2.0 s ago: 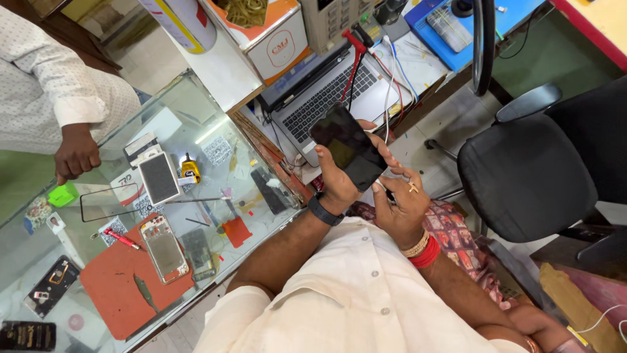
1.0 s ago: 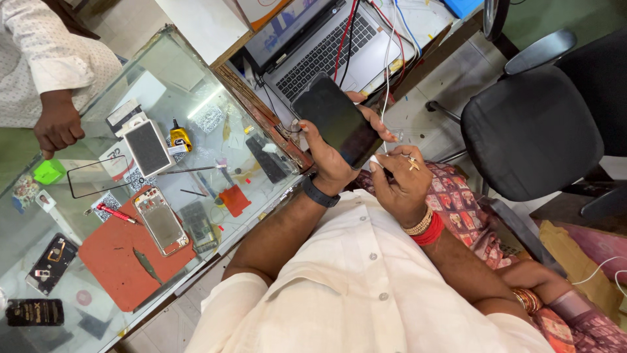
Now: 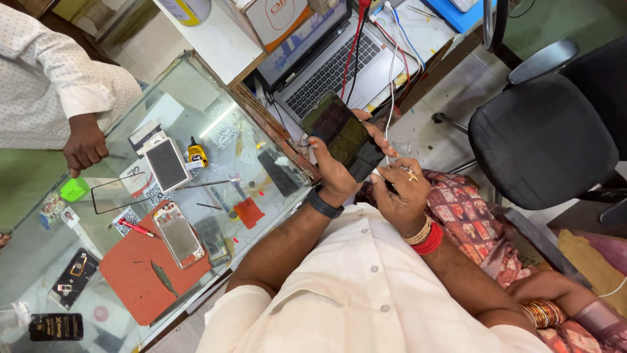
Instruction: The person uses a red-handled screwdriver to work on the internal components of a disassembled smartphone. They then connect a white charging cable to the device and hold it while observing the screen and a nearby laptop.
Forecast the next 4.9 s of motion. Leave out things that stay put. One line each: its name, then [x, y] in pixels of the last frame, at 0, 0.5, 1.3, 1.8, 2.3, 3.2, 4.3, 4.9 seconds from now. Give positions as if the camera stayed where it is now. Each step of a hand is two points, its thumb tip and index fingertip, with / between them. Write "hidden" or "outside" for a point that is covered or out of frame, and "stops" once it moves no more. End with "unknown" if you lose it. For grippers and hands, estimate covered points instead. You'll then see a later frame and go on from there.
black smartphone with open back: [343, 136] [337, 135] [340, 135] [341, 137] [346, 135] [367, 133] [383, 148] [360, 140]
white charging cable: [393, 88] [383, 84] [412, 75] [425, 79] [404, 82] [399, 85] [412, 91] [412, 91]
left hand: [306, 141]/[364, 116] [300, 138]/[359, 116] [305, 138]/[361, 113] [307, 146]/[358, 115] [322, 147]/[357, 118] [360, 135]/[363, 126] [378, 149]/[382, 136] [375, 150]/[365, 114]
right hand: [374, 174]/[379, 171] [367, 171]/[372, 167] [369, 170]/[375, 165] [369, 169]/[374, 165] [373, 170]/[379, 164] [385, 165]/[380, 156] [396, 134]/[394, 139] [382, 160]/[388, 140]

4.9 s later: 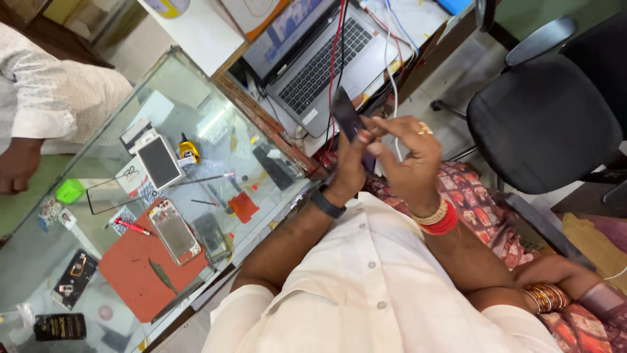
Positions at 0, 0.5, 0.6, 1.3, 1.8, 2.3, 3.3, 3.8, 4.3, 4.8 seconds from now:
black smartphone with open back: [352, 127] [334, 123] [335, 123] [346, 125] [357, 119] [352, 118] [360, 106] [362, 103] [357, 107] [355, 111]
white charging cable: [393, 83] [383, 78] [386, 74] [391, 76] [401, 72] [404, 64] [421, 50] [414, 55] stops
left hand: [367, 137]/[357, 102] [320, 127]/[340, 79] [324, 130]/[343, 79] [312, 130]/[359, 90] [325, 120]/[377, 94] [319, 121]/[370, 88] [330, 109]/[373, 85] [333, 107]/[378, 82] [328, 111]/[371, 88] [324, 115]/[369, 92]
right hand: [373, 146]/[379, 126] [370, 166]/[379, 150] [367, 166]/[375, 150] [367, 163]/[376, 160] [377, 161]/[383, 159] [373, 159]/[378, 153] [382, 149]/[385, 150] [383, 148]/[387, 148] [377, 151]/[381, 152] [374, 154]/[379, 154]

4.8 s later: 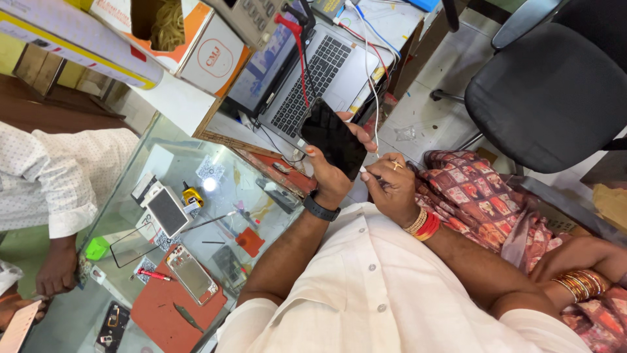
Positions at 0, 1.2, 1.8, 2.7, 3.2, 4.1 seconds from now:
black smartphone with open back: [334, 139] [329, 137] [330, 138] [327, 147] [329, 148] [323, 149]
left hand: [303, 151]/[346, 116] [299, 149]/[343, 115] [300, 150]/[345, 117] [296, 162]/[345, 124] [301, 163]/[347, 124] [294, 164]/[339, 124]

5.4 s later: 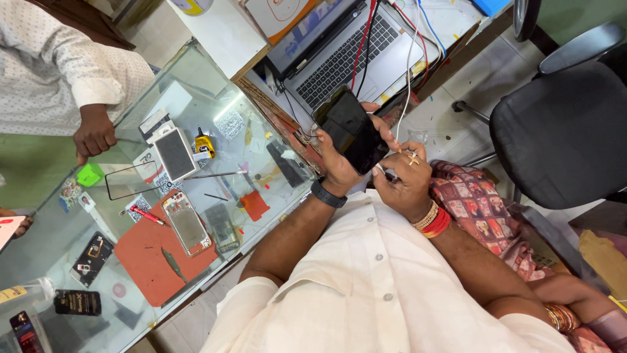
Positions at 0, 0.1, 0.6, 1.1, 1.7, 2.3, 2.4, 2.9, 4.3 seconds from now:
black smartphone with open back: [351, 130] [350, 130] [352, 133] [356, 138] [347, 136] [344, 135] [347, 135] [349, 136] [411, 127]
white charging cable: [408, 83] [408, 83] [411, 81] [409, 82] [417, 74] [419, 84] [419, 90] [423, 92] [464, 81]
left hand: [314, 133]/[375, 107] [313, 133]/[374, 107] [313, 133]/[375, 109] [325, 150]/[379, 116] [311, 141]/[366, 110] [303, 137]/[360, 105] [305, 139]/[363, 109] [315, 142]/[365, 109] [394, 111]/[420, 115]
right hand: [376, 166]/[383, 166] [376, 167]/[383, 167] [377, 170]/[385, 171] [378, 172]/[384, 171] [375, 171]/[380, 169] [375, 169]/[381, 168] [378, 170]/[384, 169] [378, 169]/[384, 169] [430, 147]/[436, 147]

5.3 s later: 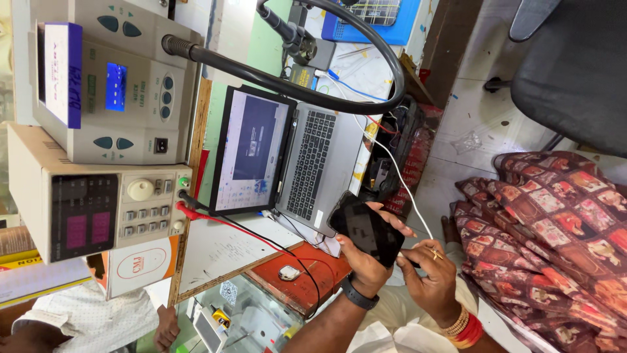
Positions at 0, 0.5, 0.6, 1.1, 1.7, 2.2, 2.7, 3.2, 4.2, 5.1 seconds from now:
left hand: [335, 238]/[380, 206] [331, 237]/[376, 205] [329, 238]/[374, 205] [329, 238]/[376, 204] [329, 238]/[376, 204] [327, 238]/[375, 205] stops
right hand: [392, 247]/[397, 243] [383, 247]/[389, 243] [382, 246]/[387, 243] [382, 248]/[386, 246] [382, 248]/[386, 247] [380, 248]/[384, 247] [378, 249]/[383, 246] [377, 249]/[381, 245] [381, 252]/[386, 248] [378, 251]/[380, 247]

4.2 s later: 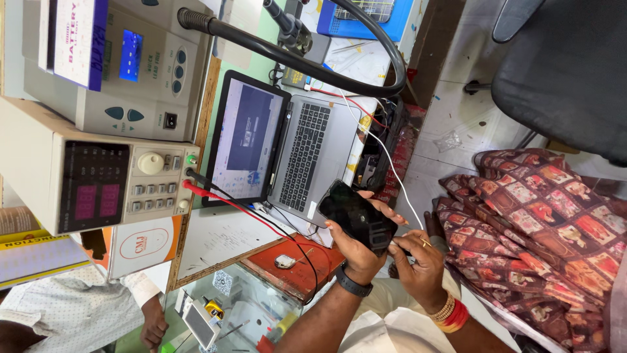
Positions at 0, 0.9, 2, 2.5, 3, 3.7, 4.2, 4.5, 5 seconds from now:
black smartphone with open back: [358, 218] [356, 218] [357, 218] [357, 219] [352, 222] [335, 241] [335, 237] [324, 244] [305, 253]
white charging cable: [386, 153] [383, 152] [384, 152] [383, 151] [379, 153] [368, 168] [362, 180] [352, 176] [324, 184]
left hand: [322, 221]/[370, 191] [325, 224]/[371, 191] [329, 227]/[372, 193] [329, 229]/[371, 194] [322, 231]/[367, 193] [299, 249]/[348, 205] [296, 241]/[351, 204] [278, 259]/[343, 211] [259, 274]/[317, 218]
right hand: [381, 232]/[385, 228] [377, 232]/[379, 228] [379, 235]/[382, 230] [380, 237]/[382, 233] [376, 244]/[377, 240] [370, 265]/[370, 262] [378, 266]/[380, 263] [376, 264]/[379, 256] [360, 273]/[360, 269]

